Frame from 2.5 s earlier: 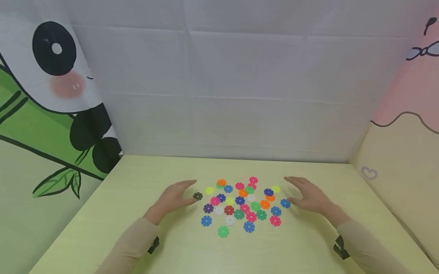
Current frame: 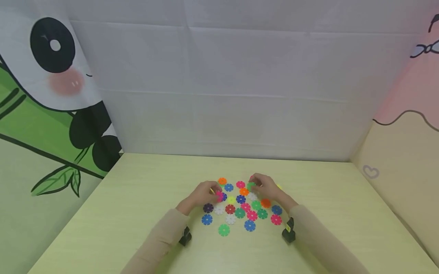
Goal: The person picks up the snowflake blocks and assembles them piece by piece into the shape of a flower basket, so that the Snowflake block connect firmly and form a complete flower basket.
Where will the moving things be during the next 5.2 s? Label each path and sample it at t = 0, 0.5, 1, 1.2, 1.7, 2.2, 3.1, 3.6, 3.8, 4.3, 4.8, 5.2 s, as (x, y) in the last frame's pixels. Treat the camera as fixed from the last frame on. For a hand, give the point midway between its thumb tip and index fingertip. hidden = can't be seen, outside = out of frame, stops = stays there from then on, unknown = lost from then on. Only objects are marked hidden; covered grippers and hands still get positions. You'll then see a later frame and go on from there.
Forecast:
pink snowflake block: (219, 196) (232, 187) (234, 189) (234, 191) (235, 192) (236, 194) (238, 198) (230, 200) stops
light green snowflake block: (251, 186) (246, 185) (242, 186) (242, 188) (242, 189) (243, 191) (244, 193) (237, 195) stops
dark blue snowflake block: hidden hidden hidden hidden hidden hidden hidden (269, 189) (270, 190) (266, 189) (247, 189) (246, 189)
left hand: (215, 195) (225, 185) (228, 187) (228, 188) (229, 189) (230, 191) (232, 195) (224, 197) stops
right hand: (244, 185) (239, 184) (235, 185) (235, 188) (235, 190) (236, 191) (239, 191) (262, 188) (264, 189) (260, 188) (242, 188) (241, 188)

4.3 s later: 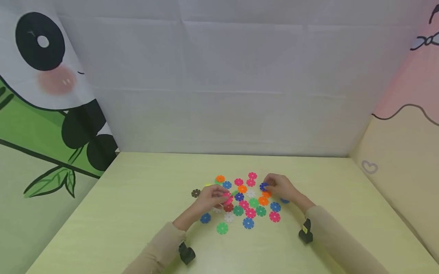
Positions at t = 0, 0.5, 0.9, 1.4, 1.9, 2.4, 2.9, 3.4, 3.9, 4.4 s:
dark blue snowflake block: (264, 186) (245, 187) (244, 187) (244, 188) (240, 191) (238, 192) (239, 192) (238, 192) (235, 192) (234, 188)
orange snowflake block: (263, 201) (263, 201) (263, 201) (263, 201) (263, 201) (263, 201) (263, 201) (263, 201) (263, 200) (254, 193)
right hand: (258, 186) (239, 186) (239, 186) (239, 187) (234, 190) (233, 194) (234, 192) (245, 192) (255, 200) (248, 193)

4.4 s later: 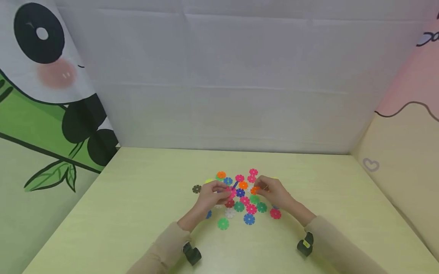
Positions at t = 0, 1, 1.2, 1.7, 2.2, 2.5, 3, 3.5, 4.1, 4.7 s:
orange snowflake block: (255, 190) (241, 188) (242, 189) (236, 193) (233, 191) (233, 192) (237, 192) (237, 192) (240, 186) (241, 186)
dark green snowflake block: (261, 207) (261, 207) (261, 207) (261, 207) (261, 207) (261, 206) (259, 205) (256, 198) (243, 191) (243, 192)
right hand: (249, 190) (235, 193) (236, 193) (247, 196) (254, 207) (253, 206) (252, 205) (248, 198) (236, 192) (235, 193)

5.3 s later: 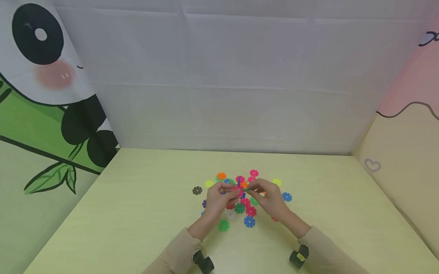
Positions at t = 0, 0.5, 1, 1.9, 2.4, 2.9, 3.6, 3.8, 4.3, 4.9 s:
pink snowflake block: (239, 193) (240, 194) (239, 201) (227, 204) (230, 204) (235, 202) (240, 200) (239, 200) (234, 204) (229, 204)
light green snowflake block: (233, 183) (233, 187) (228, 195) (216, 198) (220, 200) (225, 200) (228, 199) (230, 200) (226, 205) (219, 205)
dark blue snowflake block: (239, 183) (240, 184) (233, 191) (221, 194) (224, 196) (228, 194) (231, 193) (230, 194) (223, 200) (217, 200)
orange snowflake block: (244, 185) (245, 186) (241, 191) (226, 194) (229, 194) (233, 192) (237, 189) (235, 191) (228, 196) (222, 197)
dark green snowflake block: (248, 190) (249, 190) (246, 193) (232, 196) (235, 198) (239, 194) (243, 192) (243, 192) (235, 194) (228, 193)
pink snowflake block: (276, 217) (276, 217) (276, 217) (277, 216) (267, 205) (244, 200) (244, 198) (244, 198) (241, 198) (234, 197)
left hand: (231, 188) (226, 187) (232, 194) (219, 196) (222, 198) (227, 196) (230, 192) (229, 191) (222, 200) (215, 200)
right hand: (240, 191) (244, 191) (240, 195) (269, 216) (260, 206) (238, 200) (239, 200) (239, 199) (238, 198) (242, 210)

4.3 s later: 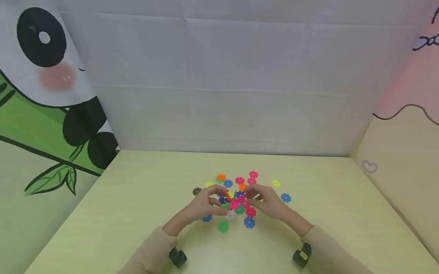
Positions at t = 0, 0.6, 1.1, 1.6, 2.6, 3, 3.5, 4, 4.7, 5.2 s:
pink snowflake block: (234, 204) (229, 204) (229, 205) (234, 198) (235, 196) (235, 196) (236, 196) (234, 194) (231, 198) (228, 201)
orange snowflake block: (228, 196) (223, 197) (223, 198) (227, 193) (228, 191) (228, 190) (230, 190) (228, 189) (221, 196) (219, 198)
dark green snowflake block: (235, 195) (228, 194) (229, 195) (233, 189) (234, 187) (234, 186) (234, 187) (232, 185) (226, 191) (224, 192)
pink snowflake block: (241, 199) (234, 197) (234, 199) (239, 192) (240, 189) (240, 188) (241, 188) (239, 187) (232, 189) (229, 192)
pink snowflake block: (250, 212) (250, 212) (252, 211) (244, 196) (242, 195) (242, 194) (242, 193) (241, 191) (238, 194) (235, 195)
left hand: (222, 201) (215, 200) (216, 202) (223, 197) (223, 196) (224, 196) (225, 195) (224, 190) (222, 195) (218, 195)
right hand: (238, 198) (242, 211) (244, 210) (239, 195) (239, 194) (239, 193) (238, 193) (235, 193) (241, 194) (246, 201)

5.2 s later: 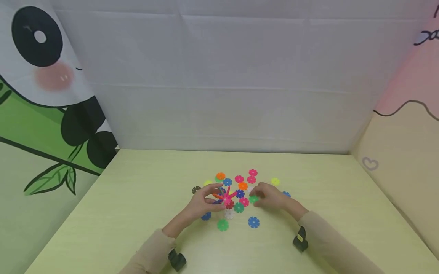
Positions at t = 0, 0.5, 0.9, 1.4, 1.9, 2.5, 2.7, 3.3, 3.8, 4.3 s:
pink snowflake block: (228, 199) (229, 193) (232, 191) (233, 192) (234, 192) (226, 195) (224, 196) (224, 196) stops
dark green snowflake block: (223, 191) (224, 186) (226, 185) (226, 187) (227, 187) (216, 195) (214, 196) (213, 196) (216, 194) (217, 195)
pink snowflake block: (228, 190) (230, 185) (231, 183) (232, 184) (232, 184) (221, 188) stops
pink snowflake block: (234, 194) (235, 187) (237, 186) (238, 187) (238, 185) (226, 188) stops
light green snowflake block: (254, 199) (248, 191) (241, 192) (241, 192) (242, 191) (233, 190) (231, 192) (231, 191) stops
dark green snowflake block: (239, 207) (239, 207) (239, 207) (239, 207) (239, 207) (239, 207) (239, 207) (238, 198) (235, 194) (234, 195)
right hand: (245, 200) (241, 192) (234, 193) (233, 195) (236, 191) (236, 193) (235, 200) (234, 196) stops

